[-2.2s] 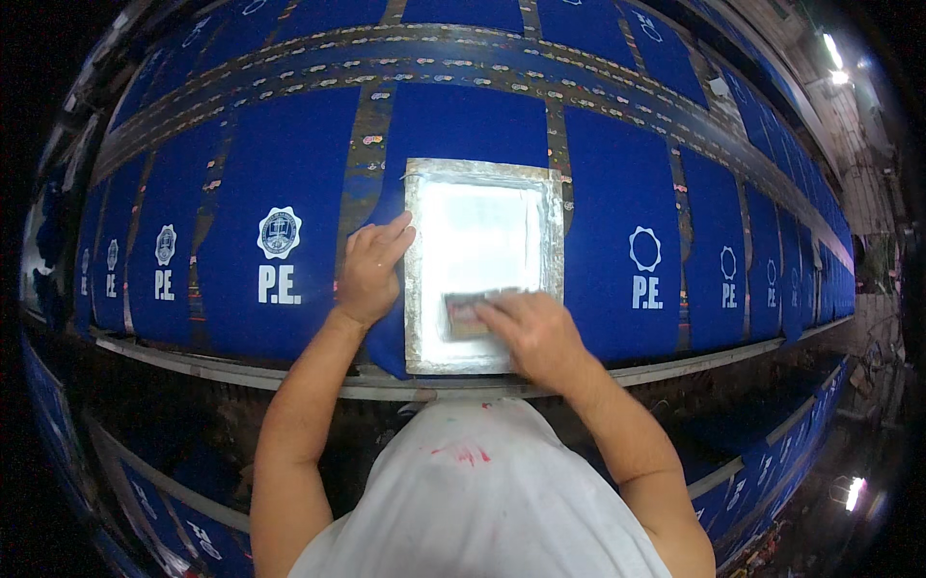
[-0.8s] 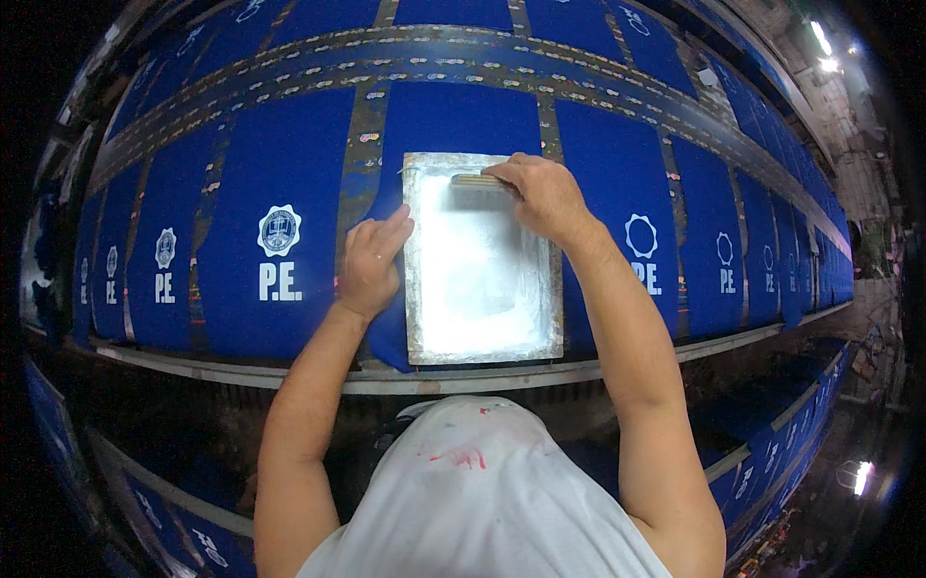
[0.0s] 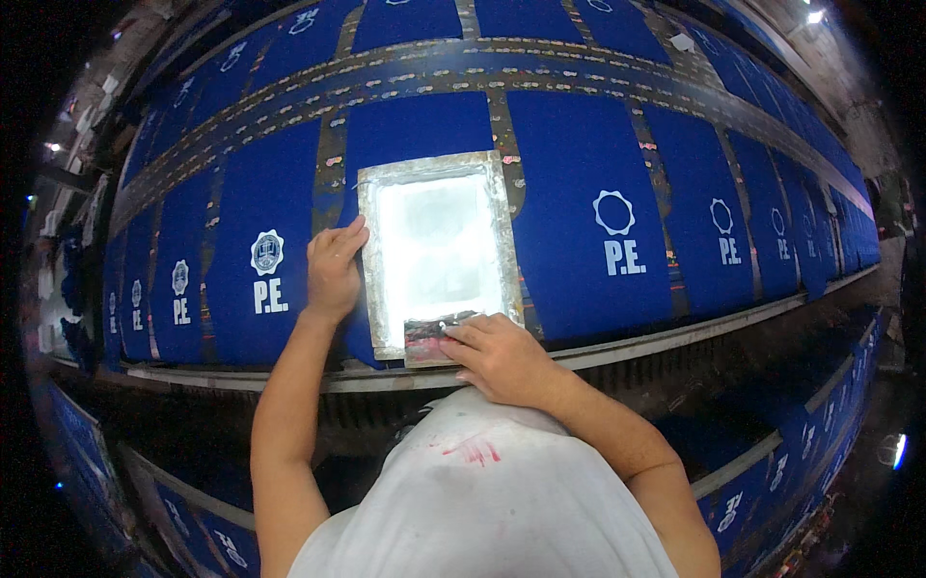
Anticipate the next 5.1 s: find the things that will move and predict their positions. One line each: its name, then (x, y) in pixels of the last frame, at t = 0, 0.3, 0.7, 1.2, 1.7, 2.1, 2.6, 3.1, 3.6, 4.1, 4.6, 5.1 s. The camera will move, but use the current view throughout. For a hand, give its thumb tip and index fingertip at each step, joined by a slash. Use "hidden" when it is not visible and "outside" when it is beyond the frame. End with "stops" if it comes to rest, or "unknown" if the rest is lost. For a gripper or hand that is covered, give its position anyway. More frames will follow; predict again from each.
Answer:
wooden silk screen frame: (440, 257) (440, 252) (438, 254) (439, 248) (568, 234) (615, 238) (618, 239) (615, 240) (624, 239) stops
paint-stained squeegee: (443, 341) (447, 339) (447, 339) (451, 347) (592, 322) (640, 315) (640, 313) (655, 310) (657, 290) (642, 282) (627, 198) (626, 186)
left hand: (349, 254)/(366, 230) (375, 278)/(364, 246) (384, 288)/(381, 262) (378, 293)/(378, 285) (504, 270)/(502, 255) (563, 266)/(564, 255) (563, 266)/(563, 259) (559, 266)/(557, 258) (573, 259)/(566, 228) (578, 256)/(576, 230) (555, 273)/(567, 236) (553, 272)/(563, 240)
right hand: (464, 372)/(447, 347) (515, 323)/(506, 299) (523, 308)/(525, 263) (516, 303)/(521, 268) (631, 287)/(634, 253) (669, 286)/(668, 258) (669, 289)/(669, 258) (662, 327)/(662, 298) (668, 300)/(648, 287) (653, 295)/(639, 274) (634, 215)/(617, 200) (638, 205)/(615, 192)

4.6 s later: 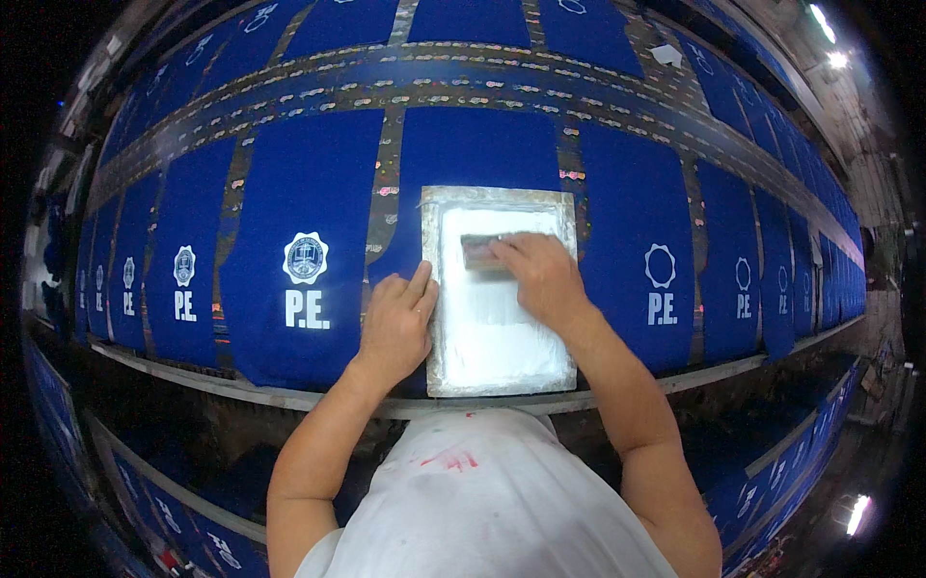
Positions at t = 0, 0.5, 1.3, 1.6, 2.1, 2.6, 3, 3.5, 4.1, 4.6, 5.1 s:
paint-stained squeegee: (496, 251) (497, 237) (504, 361) (505, 354) (495, 217) (496, 342) (502, 289) (505, 356) (498, 306) (494, 240) (495, 307)
left hand: (416, 320)/(432, 283) (415, 319)/(430, 286) (411, 276)/(430, 247) (407, 281)/(429, 250) (406, 286)/(426, 256) (412, 282)/(428, 253) (410, 276)/(427, 249) (403, 279)/(415, 250) (409, 281)/(418, 253) stops
right hand: (520, 264)/(497, 247) (527, 253)/(499, 237) (536, 374)/(515, 356) (522, 369)/(505, 350) (515, 231)/(492, 213) (513, 355)/(495, 338) (522, 293)/(504, 281) (516, 365)/(498, 352) (518, 317)/(493, 305) (529, 249)/(498, 232) (518, 314)/(492, 301)

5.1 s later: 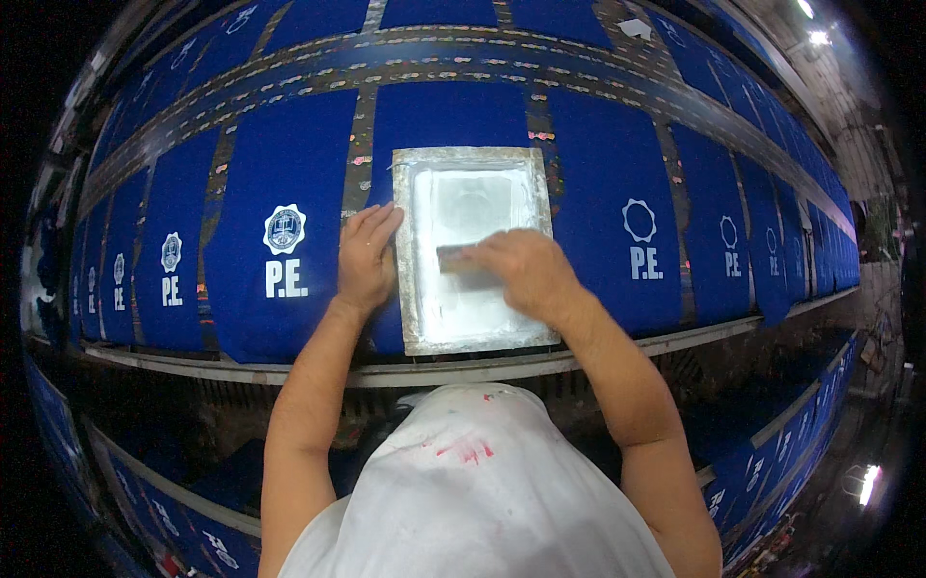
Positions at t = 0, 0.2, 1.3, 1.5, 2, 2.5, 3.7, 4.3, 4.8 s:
wooden silk screen frame: (475, 250) (475, 250) (475, 240) (526, 227) (630, 247) (625, 248) stops
paint-stained squeegee: (472, 257) (478, 317) (481, 339) (533, 330) (636, 320) (631, 318) (636, 316) (634, 306) (660, 228)
left hand: (383, 242)/(400, 210) (390, 246)/(395, 221) (405, 282)/(408, 262) (455, 273)/(456, 251) (584, 272)/(588, 261) (579, 272)/(580, 265) (564, 257)/(554, 227) (548, 244)/(570, 216) (561, 246)/(577, 216)
right hand: (497, 267)/(470, 254) (492, 327)/(474, 313) (544, 301)/(550, 264) (594, 299)/(597, 261) (674, 298)/(675, 271) (672, 300)/(672, 271) (651, 336)/(648, 308) (639, 328)/(632, 306) (657, 242)/(663, 230)

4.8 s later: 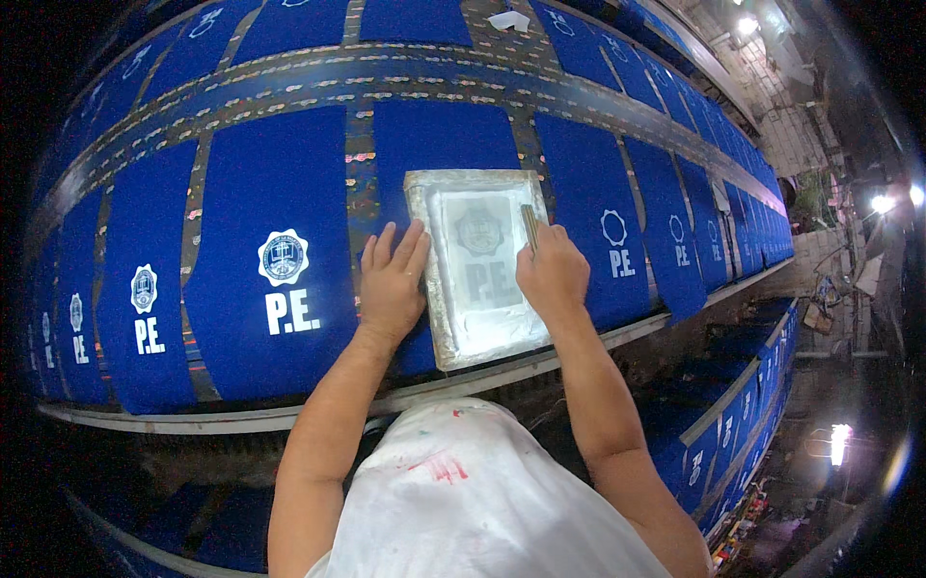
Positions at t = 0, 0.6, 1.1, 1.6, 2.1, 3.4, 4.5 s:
paint-stained squeegee: (531, 233) (482, 212) (482, 254) (504, 321) (484, 239) (478, 204) (490, 217)
right hand: (529, 250)/(536, 234) (498, 224)/(485, 205) (504, 261)/(479, 252) (524, 325)/(500, 314) (506, 248)/(478, 238) (503, 215)/(478, 200) (510, 226)/(484, 217)

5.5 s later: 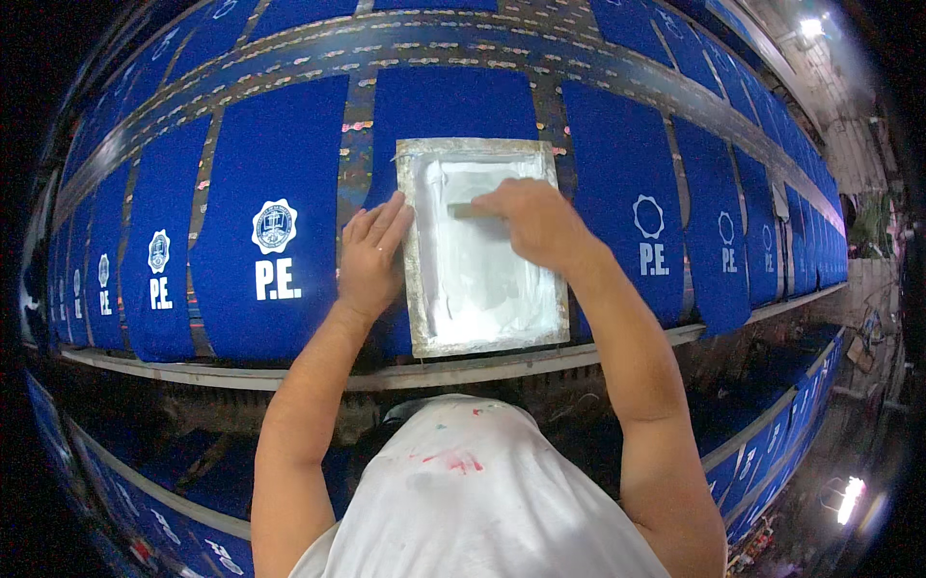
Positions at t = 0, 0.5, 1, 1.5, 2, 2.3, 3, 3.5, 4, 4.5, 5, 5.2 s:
wooden silk screen frame: (483, 246) (483, 246) (478, 240) (484, 231) (491, 231) (486, 230) (637, 234) (641, 238) (637, 238) (630, 236) (640, 240) (640, 240)
paint-stained squeegee: (480, 210) (488, 330) (501, 330) (501, 330) (504, 335) (504, 337) (656, 314) (660, 312) (658, 311) (661, 300) (657, 306) (654, 281)
left hand: (395, 247)/(409, 207) (381, 232)/(396, 204) (405, 280)/(386, 238) (425, 289)/(430, 263) (423, 300)/(431, 282) (412, 298)/(420, 280) (596, 272)/(603, 257) (600, 271)/(603, 264) (593, 272)/(596, 266) (593, 267)/(593, 252) (605, 257)/(607, 230) (603, 256)/(604, 232)
right hand: (510, 215)/(481, 203) (498, 353)/(483, 329) (543, 215)/(542, 171) (454, 105)/(464, 95) (584, 134)/(583, 111) (571, 269)/(559, 264) (692, 283)/(683, 260) (691, 291)/(688, 263) (690, 293)/(689, 264) (674, 314)/(662, 298) (675, 317)/(664, 300) (668, 296)/(659, 277)

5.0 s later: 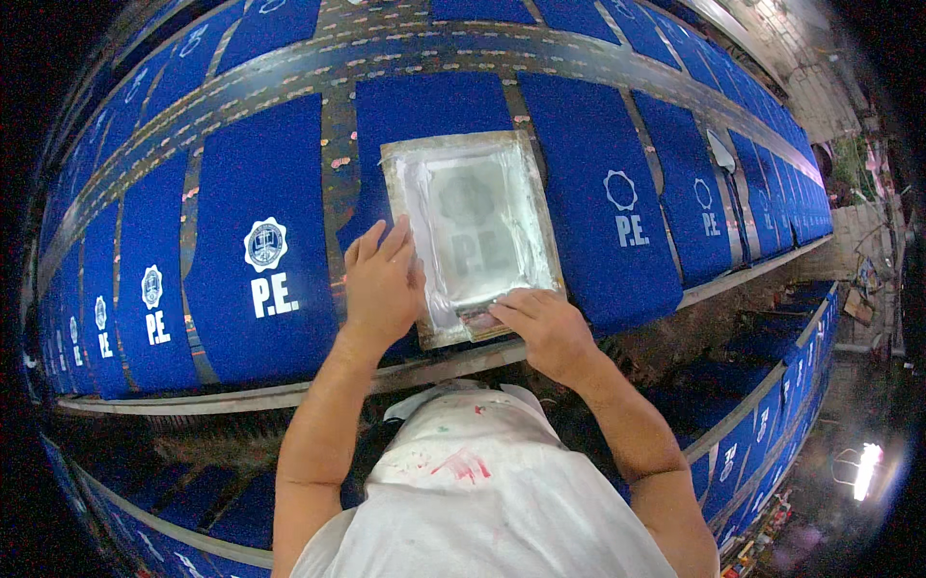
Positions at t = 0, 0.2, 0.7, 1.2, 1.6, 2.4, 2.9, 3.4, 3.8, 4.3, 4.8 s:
paint-stained squeegee: (495, 316) (485, 286) (460, 177) (468, 225) (493, 317) (469, 207) (473, 229) (468, 215) (468, 214) (490, 319) (488, 334)
left hand: (414, 269)/(410, 238) (411, 268)/(411, 240) (409, 280)/(406, 247) (405, 280)/(405, 248) (379, 247)/(393, 210) (376, 239)/(393, 202) (378, 244)/(394, 204) (378, 240)/(394, 206) (379, 239)/(395, 201) (375, 234)/(391, 200) (407, 280)/(379, 253)
right hand: (520, 327)/(495, 309) (506, 302)/(485, 281) (489, 183)/(463, 169) (499, 229)/(473, 219) (516, 324)/(491, 306) (492, 218)/(467, 202) (497, 234)/(471, 222) (500, 210)/(477, 207) (497, 219)/(468, 209) (513, 335)/(489, 313) (566, 106)/(502, 107)

